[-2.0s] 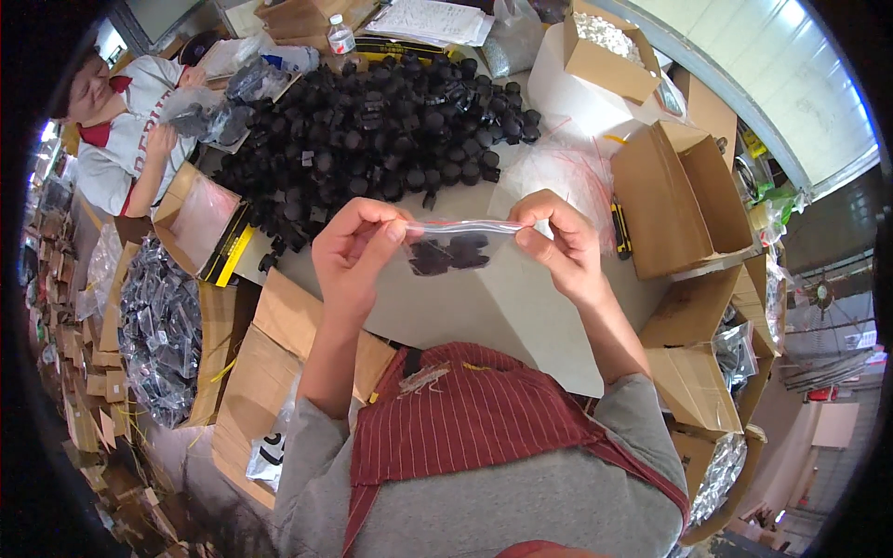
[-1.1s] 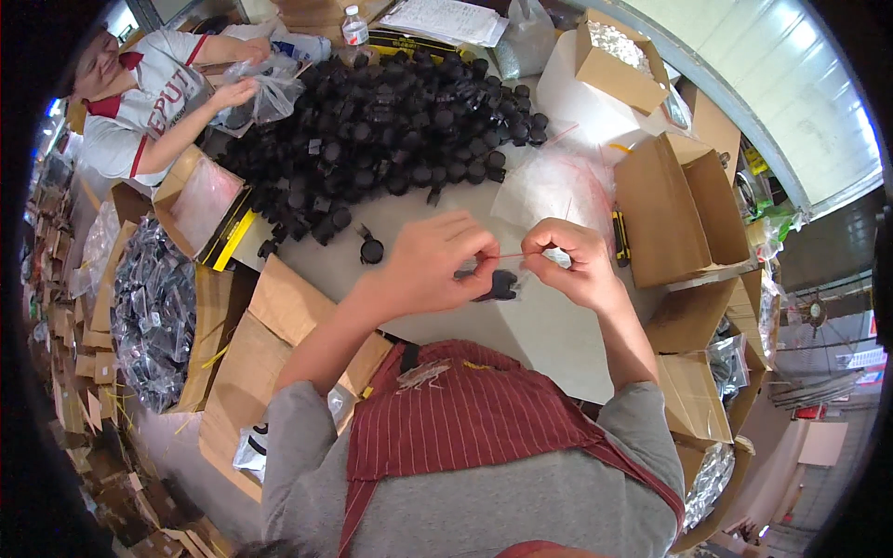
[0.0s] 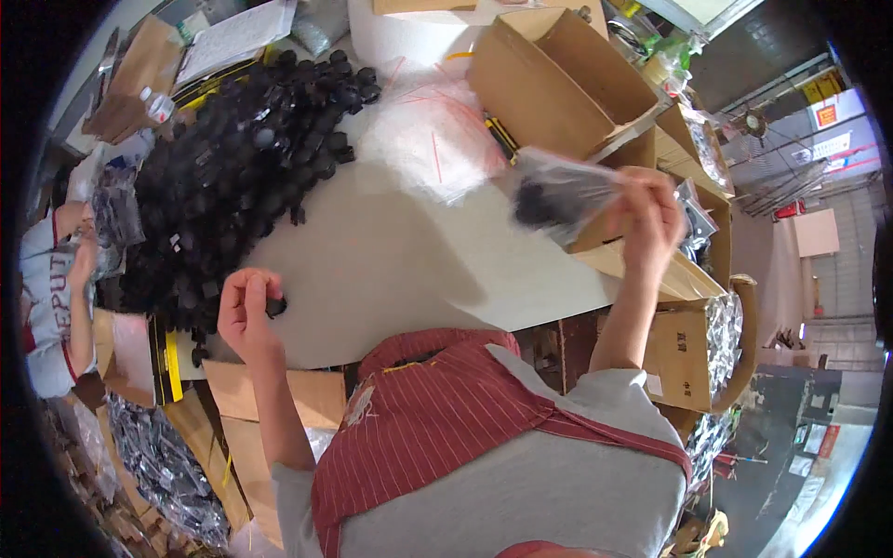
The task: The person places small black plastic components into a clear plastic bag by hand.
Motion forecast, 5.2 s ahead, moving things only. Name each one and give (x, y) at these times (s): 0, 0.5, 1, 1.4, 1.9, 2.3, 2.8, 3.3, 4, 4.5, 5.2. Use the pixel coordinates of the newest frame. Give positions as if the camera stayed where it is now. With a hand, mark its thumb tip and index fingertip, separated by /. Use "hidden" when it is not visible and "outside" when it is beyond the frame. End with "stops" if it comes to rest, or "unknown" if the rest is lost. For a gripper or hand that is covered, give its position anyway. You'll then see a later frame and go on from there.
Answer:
clear zip bag: hidden hidden (460, 161) (403, 269) (379, 328) (334, 340) (288, 320) (251, 352) (293, 302) (310, 277) (310, 275)
black caster wheel: (276, 304) (276, 304) (276, 304) (276, 304) (276, 304) (276, 304) (276, 304) (268, 299) (324, 270) (357, 286) (338, 281)
left hand: (256, 281)/(264, 281) (359, 279)/(362, 276) (350, 298)/(353, 292) (383, 270)/(378, 242) (363, 314)/(365, 317) (321, 338)/(337, 338) (305, 332)/(295, 334) (238, 374)/(228, 375) (326, 305)/(307, 297) (344, 304)/(323, 283) (357, 297)/(329, 265)
right hand: (633, 184)/(627, 178) (486, 143)/(495, 137) (460, 129)/(462, 132) (407, 271)/(398, 267) (369, 321)/(376, 317) (328, 340)/(347, 347) (302, 303)/(281, 302) (277, 314)/(250, 301) (322, 293)/(323, 269) (371, 295)/(348, 278) (356, 275)/(346, 276)

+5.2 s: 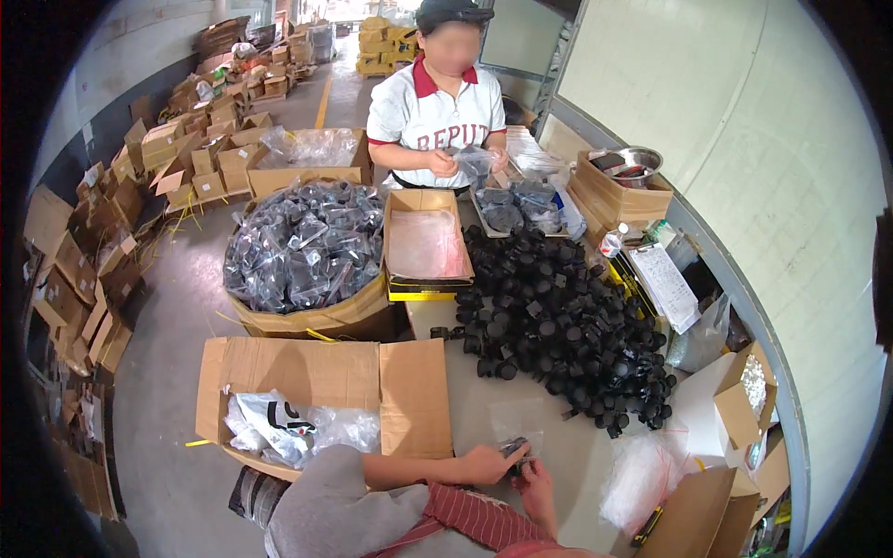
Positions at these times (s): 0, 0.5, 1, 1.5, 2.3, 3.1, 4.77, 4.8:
clear zip bag: (516, 428) (514, 434) (520, 427) (513, 431) (502, 419) (498, 425) stops
black caster wheel: (515, 452) (515, 441) (523, 433) (516, 426) (502, 412) stops
black caster wheel: hidden hidden hidden hidden hidden (553, 425) (503, 466) (503, 464)
left hand: (502, 468)/(530, 443) (501, 475)/(525, 451) (499, 465)/(518, 436) (501, 469)/(525, 451) (492, 462)/(515, 439) (477, 459)/(500, 433) (492, 460)/(490, 455) (492, 461)/(490, 456)
right hand: (526, 466)/(522, 457) (515, 465)/(518, 460) (509, 470)/(512, 454) (497, 463)/(504, 436) (497, 459)/(494, 440) (545, 438)/(548, 433) (496, 480)/(512, 458) (495, 480)/(512, 459)

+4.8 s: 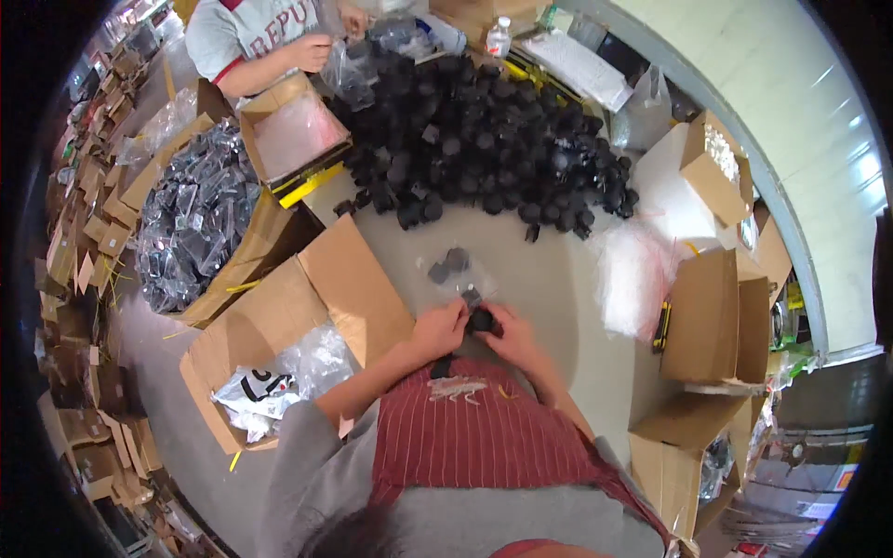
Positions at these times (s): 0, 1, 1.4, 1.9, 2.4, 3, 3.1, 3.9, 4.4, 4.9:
clear zip bag: (459, 278) (463, 291) (455, 292) (468, 308) (464, 329) (472, 328) (474, 331) (462, 316) (502, 311) (618, 309)
black caster wheel: (449, 265) (456, 281) (448, 283) (460, 307) hidden hidden hidden (450, 314) (488, 306) (645, 323)
black caster wheel: (479, 315) (467, 295) (461, 298) (479, 312) hidden hidden hidden (468, 325) (502, 318) (630, 302)
left hand: (465, 317)/(461, 312) (478, 334)/(476, 326) (443, 320)/(439, 314) (446, 305)/(439, 283) (463, 313)/(463, 300) (468, 321)/(470, 313) (471, 321)/(472, 313) (442, 292)/(439, 287) (501, 280)/(499, 283) (487, 300)/(497, 282)
right hand: (479, 336)/(486, 306) (480, 321)/(482, 313) (494, 324)/(476, 314) (485, 305)/(490, 301) (478, 323)/(476, 318) (479, 329)/(482, 314) (481, 327)/(482, 314) (498, 329)/(501, 323) (532, 315)/(504, 324) (619, 325)/(624, 303)

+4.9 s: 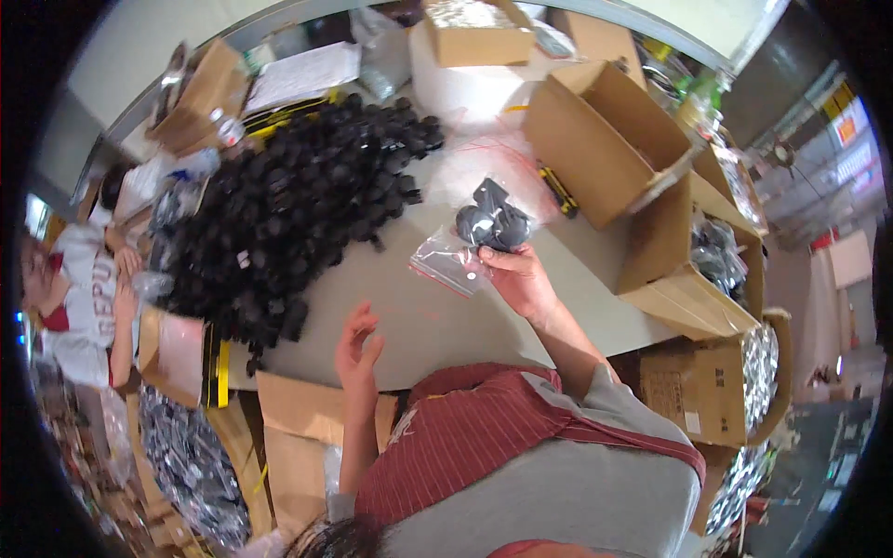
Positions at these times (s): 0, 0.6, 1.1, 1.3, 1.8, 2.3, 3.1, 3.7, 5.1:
clear zip bag: hidden hidden (509, 198) (504, 185) (411, 317) (399, 352) (387, 355) (372, 346) (359, 329)
left hand: (379, 338)/(372, 318) (388, 355)/(387, 341) (401, 355)/(399, 340) (404, 345)/(403, 332) (411, 315)/(396, 286) (377, 345)/(376, 325) (340, 354)/(330, 342) (399, 341)/(402, 347) (363, 352)/(350, 342)
right hand: (485, 252)/(474, 227) (651, 183)/(651, 161) (496, 183)/(505, 182) (505, 173)/(508, 174) (411, 317)/(397, 301) (402, 323)/(389, 313) (416, 321)/(418, 324) (402, 356)/(404, 356) (387, 314)/(366, 304)

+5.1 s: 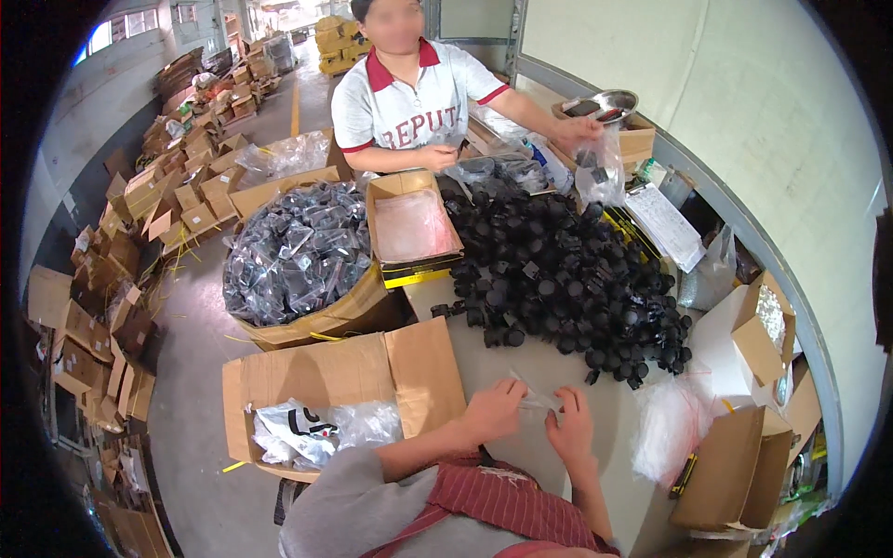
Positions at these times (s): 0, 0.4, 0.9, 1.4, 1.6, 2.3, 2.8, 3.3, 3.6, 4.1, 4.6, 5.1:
clear zip bag: (533, 398) (495, 360) (425, 272) (492, 357) (493, 375) (509, 380) (495, 378) (499, 391) (497, 391) (500, 399) stops
black caster wheel: hidden hidden hidden (562, 407) (556, 413) (578, 410) (579, 420) (529, 433) (525, 432) (528, 433) (530, 428) (527, 424)
black caster wheel: hidden hidden (558, 353) (552, 383) (558, 388) stops
left hand: (513, 408)/(520, 395) (480, 349)/(481, 339) (398, 284)/(396, 273) (499, 397)/(512, 381) (495, 410)/(511, 396) (505, 416)/(516, 395) (497, 405)/(495, 400) (510, 436)/(516, 421) (510, 425)/(513, 417) (517, 434)/(530, 413) (518, 427)/(530, 407) (521, 436)/(532, 417)
right hand: (554, 414)/(557, 395) (561, 356)/(586, 320) (562, 385)/(567, 362) (563, 417)/(561, 399) (570, 428)/(568, 420) (573, 418)/(605, 409) (572, 425)/(591, 404) (518, 440)/(533, 418) (525, 442)/(528, 419) (529, 441)/(530, 423) stops

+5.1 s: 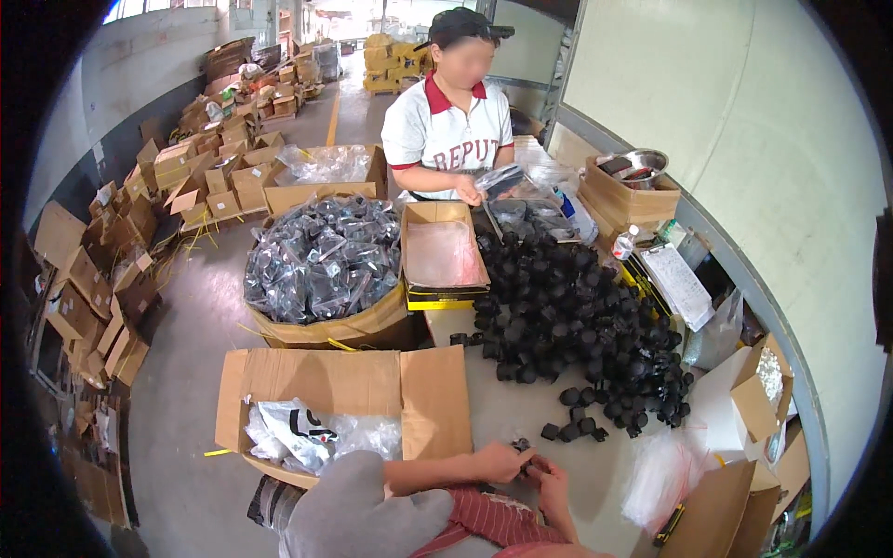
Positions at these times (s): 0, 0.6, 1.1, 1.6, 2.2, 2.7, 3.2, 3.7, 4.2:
black caster wheel: (525, 458) (524, 452) (526, 448) (530, 443) (530, 436) (521, 430) (520, 420) (514, 415) (502, 410)
left hand: (517, 468)/(530, 451) (510, 451)/(522, 427) (517, 460)/(534, 445) (507, 455)/(507, 446) (516, 460)/(513, 454) (510, 456)/(507, 451) (506, 445)/(505, 439) (510, 448)/(507, 444) (506, 453)/(504, 449)
right hand: (528, 470)/(528, 459) (526, 464)/(534, 453) (528, 464)/(525, 465) (523, 464)/(520, 465) (526, 461)/(521, 461) (510, 473)/(508, 451) (510, 463)/(513, 438) (502, 451)/(504, 424) (496, 452)/(496, 426)

